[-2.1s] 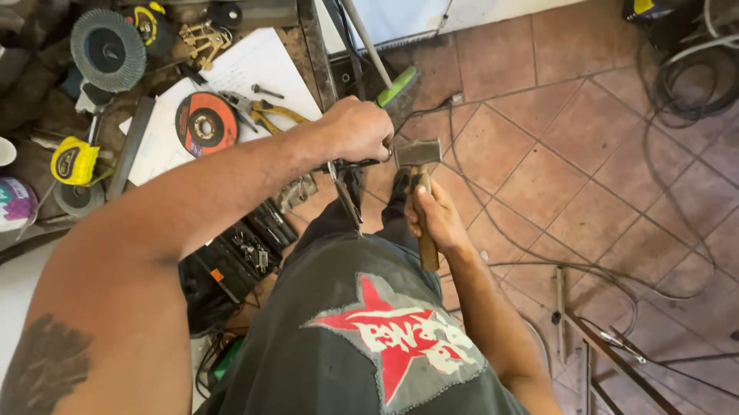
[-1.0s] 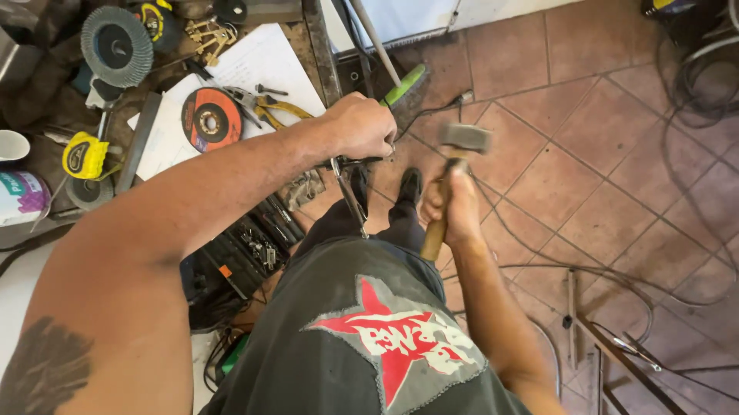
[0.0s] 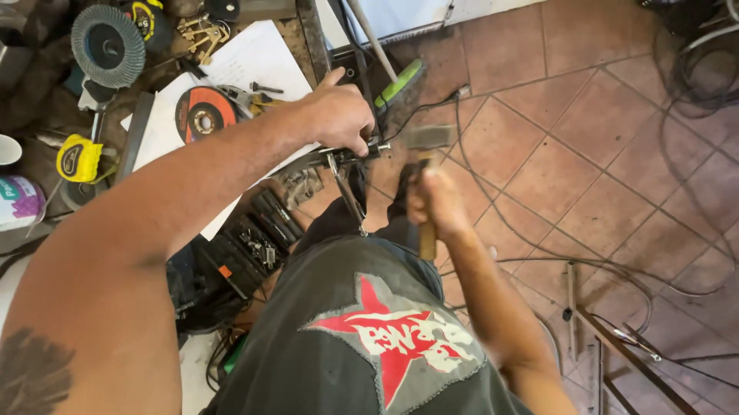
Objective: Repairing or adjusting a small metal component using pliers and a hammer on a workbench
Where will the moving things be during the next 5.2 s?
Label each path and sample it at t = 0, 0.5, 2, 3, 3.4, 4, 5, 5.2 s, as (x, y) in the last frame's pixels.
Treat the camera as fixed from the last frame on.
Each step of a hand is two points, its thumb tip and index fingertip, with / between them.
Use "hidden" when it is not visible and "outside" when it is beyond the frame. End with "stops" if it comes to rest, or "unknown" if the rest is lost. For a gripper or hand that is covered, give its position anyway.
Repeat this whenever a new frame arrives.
wooden-handled hammer: (427, 184) (460, 169) (407, 189) (457, 186) (445, 194) (282, 71) (280, 90) (280, 90)
silver locking pliers: (345, 193) (345, 193) (345, 193) (345, 193) (345, 193) (345, 193) (354, 178) (354, 181)
thin metal punch: hidden hidden hidden hidden (393, 123) (151, 75) stops
left hand: (365, 159)/(360, 146) (367, 160)/(366, 151) (369, 158)/(368, 143) (381, 155)/(377, 144) (411, 127)/(406, 128) (241, 101)/(229, 101) (354, 198)/(342, 198) (351, 209)/(343, 216)
right hand: (427, 169)/(415, 183) (470, 155)/(454, 177) (401, 176)/(412, 199) (455, 169)/(451, 180) (440, 188)/(437, 191) (292, 87)/(292, 56) (385, 203)/(390, 203) (372, 187)/(380, 189)

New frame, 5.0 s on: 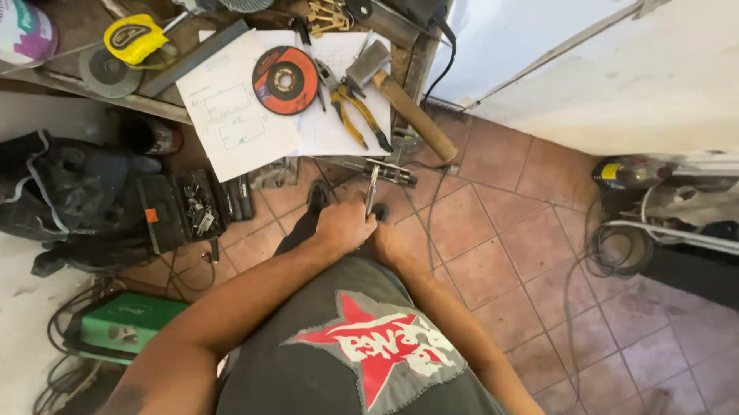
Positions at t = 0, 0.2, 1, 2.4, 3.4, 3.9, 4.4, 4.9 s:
silver locking pliers: (371, 196) (374, 200) (342, 73) hidden hidden hidden (314, 87) (314, 87)
dark metal component: (391, 174) (391, 174) hidden (372, 186) (396, 217) (414, 239) (389, 274) (286, 211)
left hand: (378, 215)/(362, 209) (376, 224)/(360, 225) (345, 128)/(337, 92) (373, 193)/(366, 189) (400, 222)/(394, 217) (401, 248)/(406, 242) (398, 270)/(395, 266) (264, 219)/(267, 218)
right hand: (374, 230)/(378, 232) (374, 211)/(379, 216) (414, 245)/(412, 239) (374, 250)/(375, 247) (399, 267)/(396, 263) (412, 259)/(409, 254) (419, 300)/(399, 325) (307, 246)/(307, 257)

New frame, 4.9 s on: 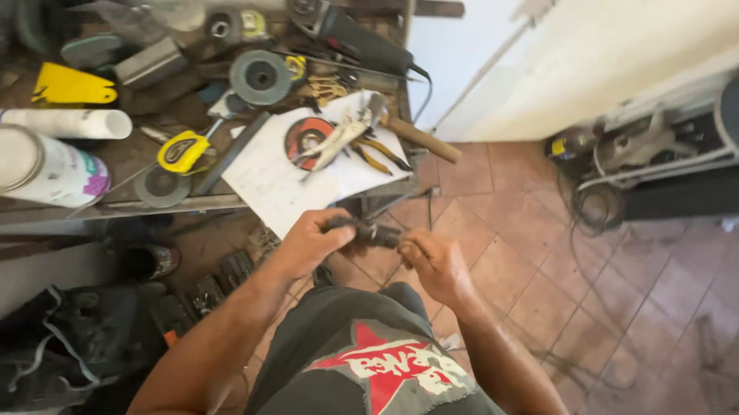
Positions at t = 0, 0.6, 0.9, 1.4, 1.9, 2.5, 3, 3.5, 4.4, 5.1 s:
silver locking pliers: (338, 141) (338, 141) (338, 141) (338, 141) (338, 141) (338, 141) (343, 132) (359, 177) (372, 191) (400, 211)
yellow-handled pliers: (367, 148) (370, 147) (389, 151) (383, 169) (386, 166) (388, 173) (425, 148) (422, 122) (447, 184) (427, 207)
dark metal component: (364, 232) (331, 185) (327, 171) (335, 169) (347, 168) (345, 166) (383, 145) (375, 101) (408, 161) (408, 185)
left hand: (358, 237)/(358, 237) (332, 192)/(338, 196) (328, 173)/(329, 178) (339, 175)/(329, 174) (349, 178)/(341, 175) (343, 168)/(342, 170) (334, 144)/(324, 130) (382, 187)/(383, 187) (380, 208)/(379, 204) (416, 223)/(402, 224)
right hand: (402, 242)/(402, 255) (377, 167)/(384, 137) (397, 161)/(394, 142) (384, 185)/(375, 169) (387, 174)/(375, 137) (382, 180)/(380, 170) (420, 155)/(424, 145) (411, 137)/(420, 124) (432, 194)/(444, 188) (425, 215)/(427, 211)

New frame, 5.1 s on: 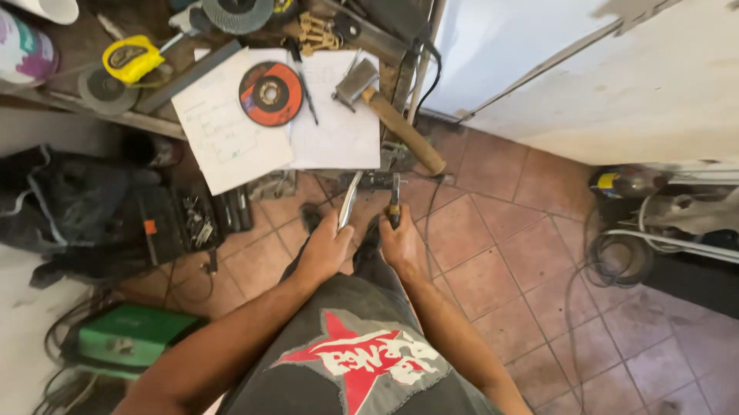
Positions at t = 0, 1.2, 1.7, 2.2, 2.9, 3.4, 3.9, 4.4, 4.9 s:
yellow-handled pliers: (394, 207) (388, 212) (388, 215) (395, 197) (397, 212) (390, 212) (397, 207) (397, 204) (404, 176)
dark metal component: (372, 180) (365, 181) (361, 187) (358, 181) (365, 185) (360, 182) (360, 185) (358, 182) (353, 182)
left hand: (353, 227)/(346, 220) (367, 210)/(363, 216) (363, 210)/(358, 215) (362, 211)/(355, 220) (367, 212)/(365, 212) (364, 209)/(360, 215) (366, 213)/(361, 208) (362, 215)/(356, 210) (364, 212)/(355, 219)
right hand: (382, 217)/(389, 213) (374, 221)/(382, 217) (378, 218)/(388, 211) (390, 193)/(400, 180) (387, 215)/(393, 211) (379, 219)/(387, 213) (390, 203)/(401, 198) (387, 209)/(397, 199) (413, 161)/(409, 151)

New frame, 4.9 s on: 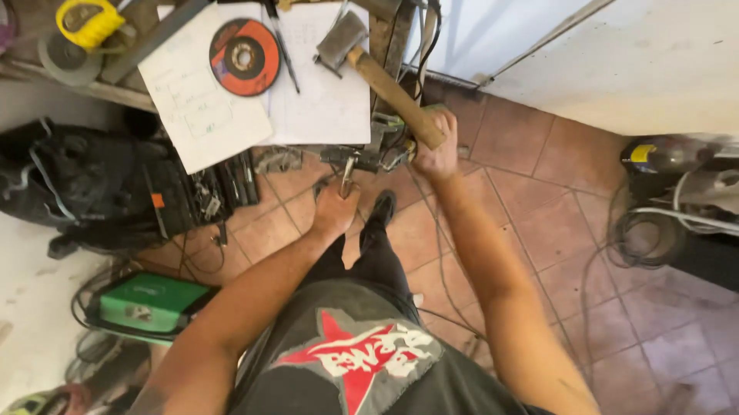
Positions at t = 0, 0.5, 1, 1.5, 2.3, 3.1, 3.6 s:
yellow-handled pliers: (408, 151) (407, 219) (398, 202) (401, 200) (404, 207) (361, 131) (336, 89)
left hand: (362, 190)/(354, 197) (368, 200)/(357, 191) (353, 206)/(347, 185) (351, 202)/(343, 193) (356, 213)/(332, 216) (355, 203)/(345, 196) (351, 203)/(337, 202)
right hand: (415, 134)/(411, 122) (389, 237)/(392, 214) (376, 216)/(380, 204) (381, 207)/(382, 202) (389, 221)/(397, 206) (347, 167)/(366, 134) (352, 216)/(353, 211)

